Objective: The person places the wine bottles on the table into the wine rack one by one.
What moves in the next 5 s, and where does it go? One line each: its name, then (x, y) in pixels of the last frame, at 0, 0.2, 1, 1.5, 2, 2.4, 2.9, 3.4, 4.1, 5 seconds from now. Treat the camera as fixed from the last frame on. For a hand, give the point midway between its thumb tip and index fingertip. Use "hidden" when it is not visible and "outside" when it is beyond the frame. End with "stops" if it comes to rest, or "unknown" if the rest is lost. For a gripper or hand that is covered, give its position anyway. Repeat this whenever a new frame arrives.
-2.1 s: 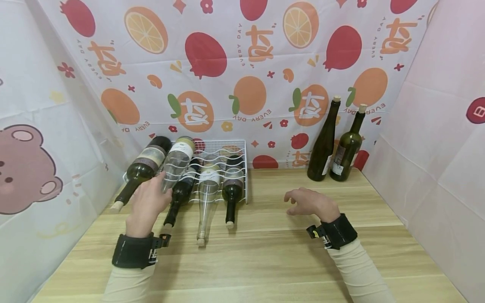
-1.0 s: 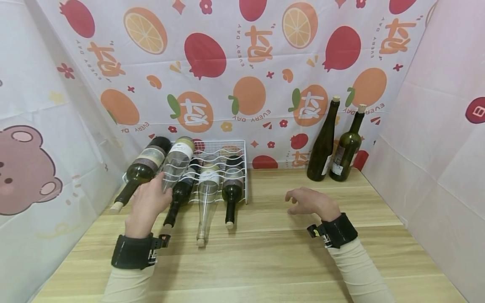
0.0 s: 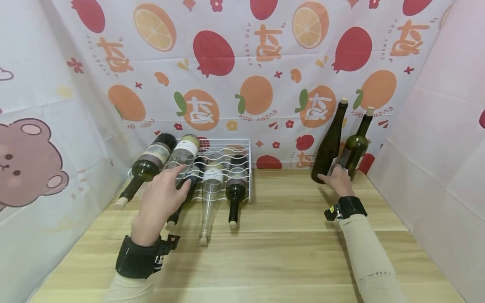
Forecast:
tall slender dark green wine bottle: (329, 150) (329, 150) (327, 152) (309, 152) (292, 171) (276, 185) (266, 198) (262, 207) (259, 201) (245, 175)
left hand: (174, 173) (173, 173) (171, 173) (174, 174) (181, 174) (199, 172) (223, 194) (235, 209) (232, 203) (215, 183)
right hand: (313, 175) (311, 171) (311, 169) (298, 177) (291, 193) (285, 200) (278, 205) (273, 212) (276, 201) (283, 202)

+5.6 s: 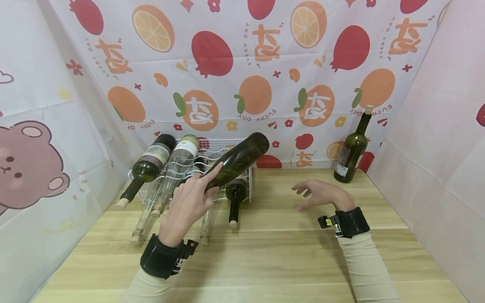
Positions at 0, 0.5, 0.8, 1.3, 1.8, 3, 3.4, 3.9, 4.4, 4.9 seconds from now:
tall slender dark green wine bottle: (231, 165) (217, 159) (211, 158) (210, 161) stops
left hand: (206, 176) (195, 172) (190, 173) (189, 178) (189, 179) (193, 179) (189, 191) (187, 193) (185, 192) (190, 190)

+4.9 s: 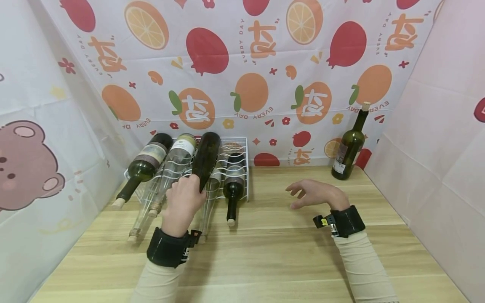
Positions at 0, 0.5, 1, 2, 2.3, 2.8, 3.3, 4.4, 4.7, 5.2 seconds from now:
left hand: (186, 189) (186, 180) (186, 179) (183, 181) (183, 182) (183, 179) (187, 183) (187, 187) (186, 182) (185, 181)

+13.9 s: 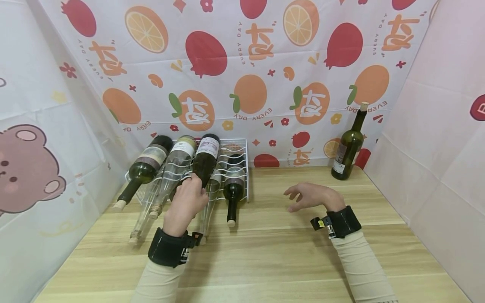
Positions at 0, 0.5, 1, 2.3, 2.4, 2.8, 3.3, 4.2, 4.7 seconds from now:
olive green wine bottle with gray label: (349, 148) (349, 148) (349, 148) (349, 148) (349, 148) (349, 148) (347, 147) (323, 152) (305, 168)
left hand: (183, 182) (182, 182) (183, 180) (225, 193) (228, 196) (222, 195) (219, 193) (221, 194) (224, 193)
right hand: (274, 204) (274, 204) (274, 204) (314, 181) (319, 178) (330, 168) (334, 161) (314, 172) (304, 186)

